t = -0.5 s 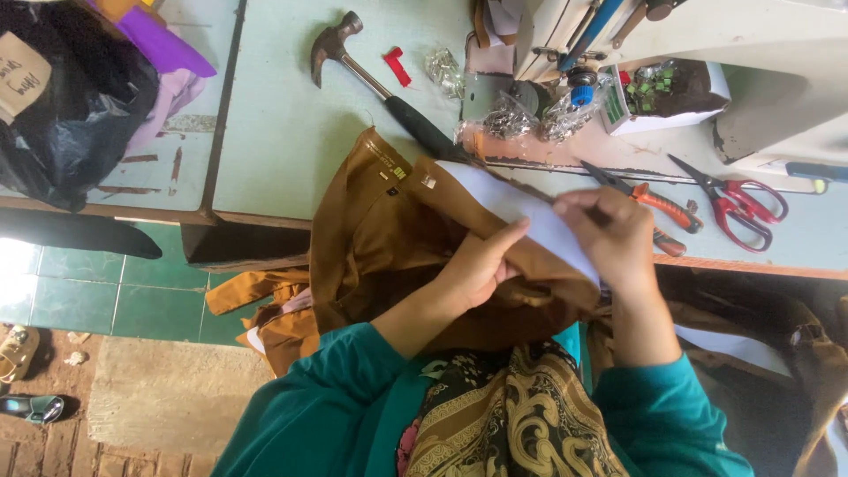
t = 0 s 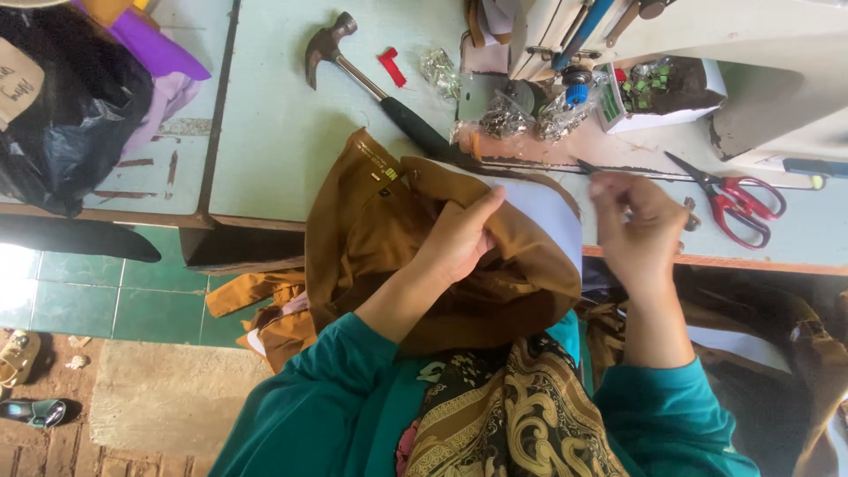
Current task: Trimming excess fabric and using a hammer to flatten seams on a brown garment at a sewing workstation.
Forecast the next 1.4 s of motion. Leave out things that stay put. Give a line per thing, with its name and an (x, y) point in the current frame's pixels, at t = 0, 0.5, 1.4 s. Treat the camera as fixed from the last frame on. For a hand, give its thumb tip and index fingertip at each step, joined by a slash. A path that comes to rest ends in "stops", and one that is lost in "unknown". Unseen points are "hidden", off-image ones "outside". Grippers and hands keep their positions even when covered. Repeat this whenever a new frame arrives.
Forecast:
left hand: (506, 190)/(503, 193) (473, 134)/(498, 154) (498, 211)/(499, 202)
right hand: (596, 185)/(596, 184) (567, 215)/(563, 206) (573, 167)/(572, 177)

